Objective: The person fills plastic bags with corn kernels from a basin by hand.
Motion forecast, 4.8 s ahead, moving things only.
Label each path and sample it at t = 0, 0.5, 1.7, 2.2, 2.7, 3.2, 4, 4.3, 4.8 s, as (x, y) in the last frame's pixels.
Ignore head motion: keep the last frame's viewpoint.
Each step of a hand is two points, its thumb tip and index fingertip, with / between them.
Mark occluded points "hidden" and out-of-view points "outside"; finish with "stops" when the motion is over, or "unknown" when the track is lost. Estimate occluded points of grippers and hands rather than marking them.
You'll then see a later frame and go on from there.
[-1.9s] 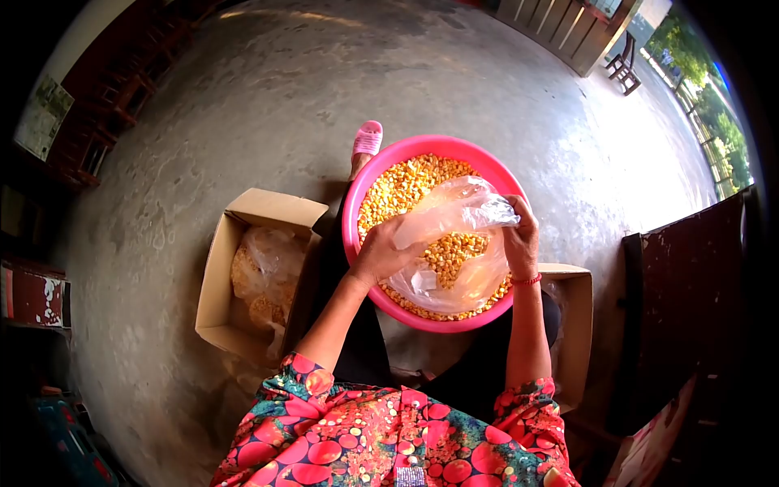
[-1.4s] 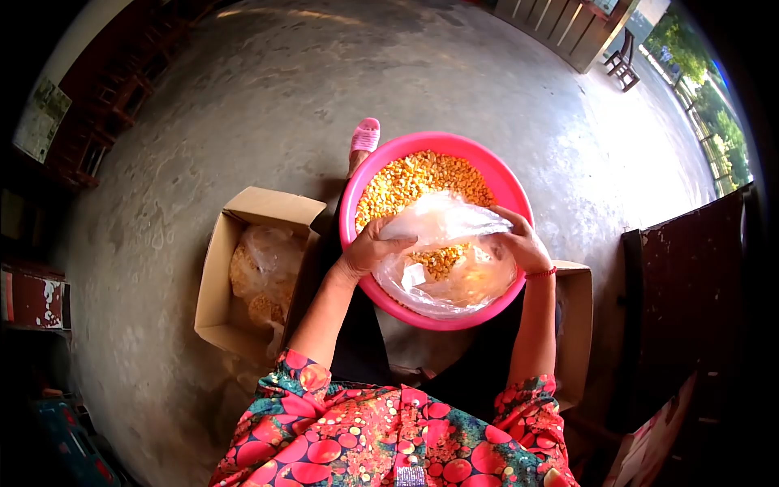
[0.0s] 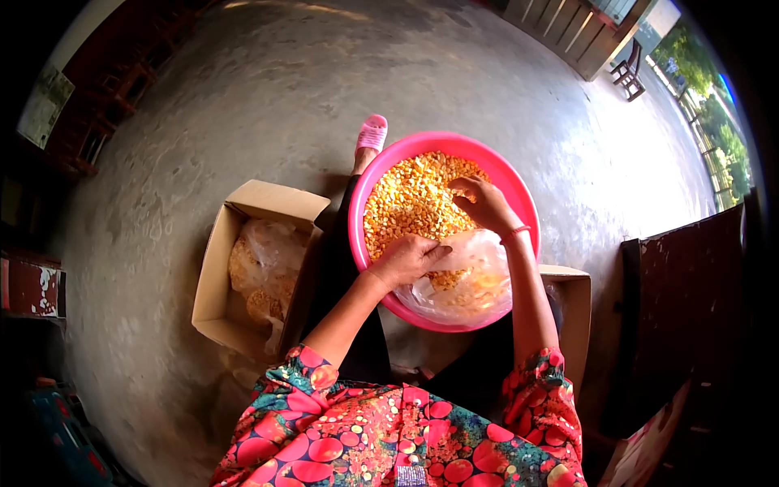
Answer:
left hand: (451, 250)/(435, 258) (450, 253)/(446, 251) (442, 223)/(433, 227) (453, 244)/(442, 247) (454, 250)/(450, 246) (451, 243)/(441, 245) (446, 231)/(441, 232) (451, 242)/(445, 241) (452, 247)/(450, 239)
right hand: (457, 199)/(452, 187) (431, 190)/(435, 190) (453, 227)/(445, 236) (457, 198)/(450, 202) (418, 197)/(430, 196) (473, 176)/(461, 185) (464, 231)/(454, 232) (473, 214)/(467, 225) (448, 203)/(462, 195)

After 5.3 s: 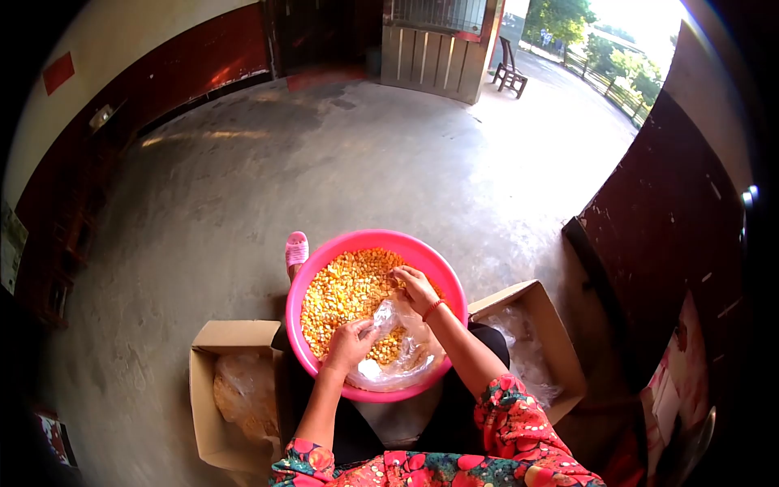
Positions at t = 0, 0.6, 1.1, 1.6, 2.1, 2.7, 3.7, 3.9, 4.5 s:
left hand: (377, 330)/(370, 321) (375, 326)/(375, 327) (375, 325)/(370, 330) (383, 341)/(376, 338) (375, 329)/(371, 327) (365, 319)/(361, 316) (385, 339)/(378, 335) (387, 341)/(380, 335) (382, 333)/(377, 331)
right hand: (393, 267)/(389, 273) (377, 324)/(380, 331) (398, 282)/(401, 296) (400, 297)/(394, 282) (398, 266)/(393, 272) (382, 326)/(376, 328) (409, 282)/(407, 283) (401, 291)/(398, 283) (399, 266)/(394, 272)

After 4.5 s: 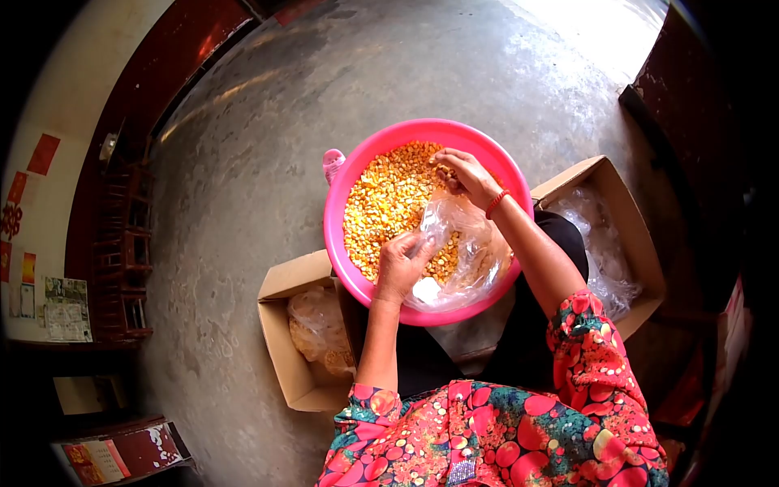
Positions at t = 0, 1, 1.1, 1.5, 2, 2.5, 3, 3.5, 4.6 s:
left hand: (433, 243)/(428, 240) (423, 232)/(419, 237) (427, 237)/(423, 237) (432, 242)/(425, 245) (425, 237)/(420, 237) (418, 228)/(414, 235) (420, 231)/(416, 229) (422, 235)/(419, 232) (419, 234)/(412, 242)
right hand: (437, 159)/(434, 167) (442, 168)/(441, 179) (451, 167)/(447, 164) (445, 199)/(436, 192) (446, 161)/(440, 170) (424, 224)/(418, 236) (449, 167)/(444, 172) (456, 202)/(450, 196) (441, 215)/(429, 226)

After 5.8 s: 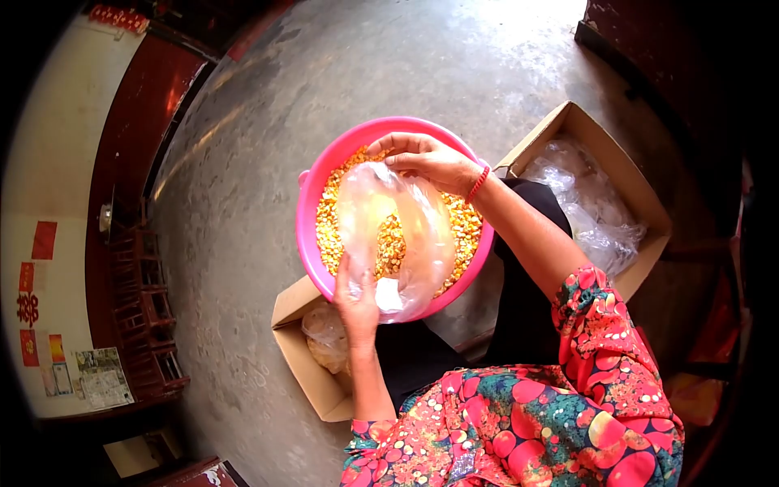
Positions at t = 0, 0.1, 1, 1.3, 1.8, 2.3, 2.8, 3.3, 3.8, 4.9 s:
clear plastic bag with corn kernels: (394, 240) (386, 236) (382, 239) (361, 249) (365, 221) (350, 208) (362, 229) (363, 234) (384, 237) (382, 245)
left hand: (367, 273)/(344, 253) (345, 266)/(324, 248) (355, 299)/(355, 287) (285, 312)/(257, 284) (281, 295)/(296, 280) (306, 261)/(305, 241) (327, 294)/(326, 268) (289, 300)/(248, 287) (335, 269)/(336, 262) (346, 280)/(338, 267)
right hand: (392, 167)/(374, 162) (397, 166)/(385, 162) (379, 174)/(370, 168) (389, 165)/(381, 172) (400, 129)/(397, 140) (395, 135)/(387, 140) (391, 148)/(387, 157) (402, 172)/(388, 161) (403, 173)/(383, 156) (429, 164)/(397, 140)

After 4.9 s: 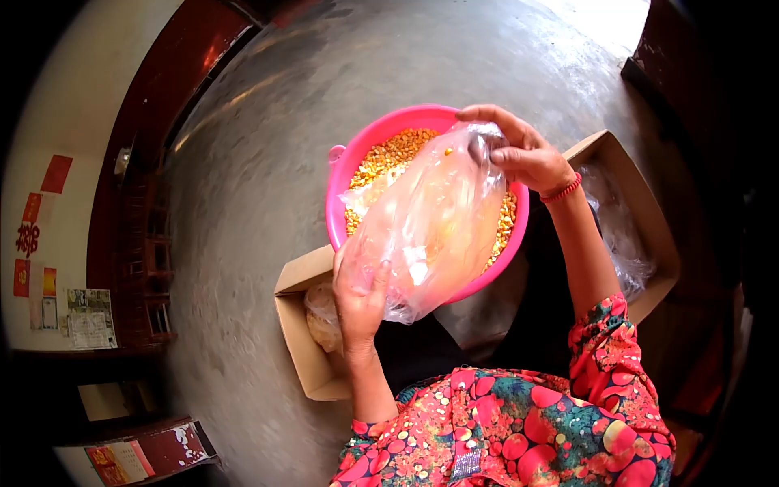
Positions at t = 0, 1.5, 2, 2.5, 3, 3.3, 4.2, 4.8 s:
clear plastic bag with corn kernels: (426, 223) (416, 189) (435, 186) (466, 194) (441, 227) (431, 231) (432, 178) (401, 169)
left hand: (377, 254)/(370, 239) (272, 295)/(240, 255) (423, 219)/(371, 163) (440, 208)/(440, 182) (396, 216)/(402, 198) (425, 199)/(434, 189) (403, 197)/(405, 176) (381, 220)/(381, 199)
right hand: (492, 152)/(462, 122) (452, 185)/(443, 145) (425, 213)/(406, 154) (444, 208)/(428, 164) (442, 200)/(425, 146) (461, 182)/(416, 121) (420, 213)/(407, 177) (425, 176)/(417, 165)

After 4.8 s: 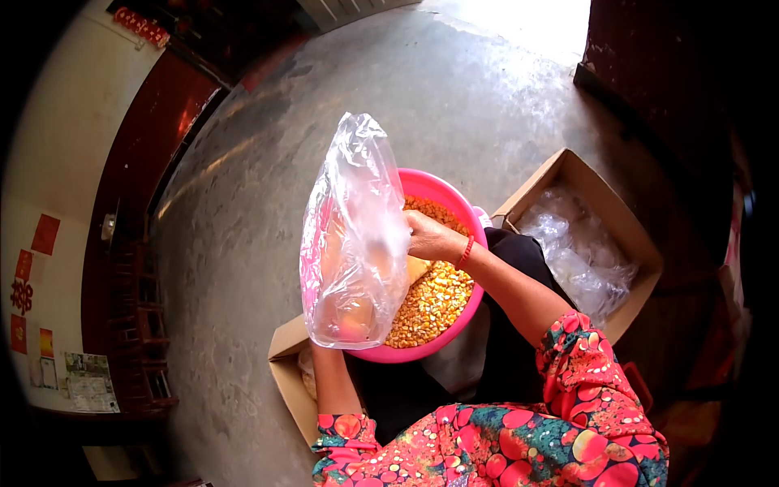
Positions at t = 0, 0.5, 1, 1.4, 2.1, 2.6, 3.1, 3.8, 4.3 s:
clear plastic bag with corn kernels: (360, 243) (358, 276) (411, 232) (411, 245) (396, 232) (400, 235) (413, 245) (402, 249) (374, 233)
left hand: (349, 291)/(347, 271) (376, 286)/(373, 270) (404, 275)/(402, 271) (378, 278)/(388, 284) (356, 275)/(368, 270) (359, 273)/(367, 267) (371, 281)/(376, 266) (377, 279)/(372, 266) (372, 285)/(376, 282)
right hand: (381, 247)/(373, 238) (373, 278)/(352, 257) (425, 202)/(400, 177) (515, 125)/(508, 114) (508, 130)/(496, 126) (484, 139)/(488, 126) (403, 241)/(391, 237) (446, 197)/(424, 161) (389, 291)/(369, 249)

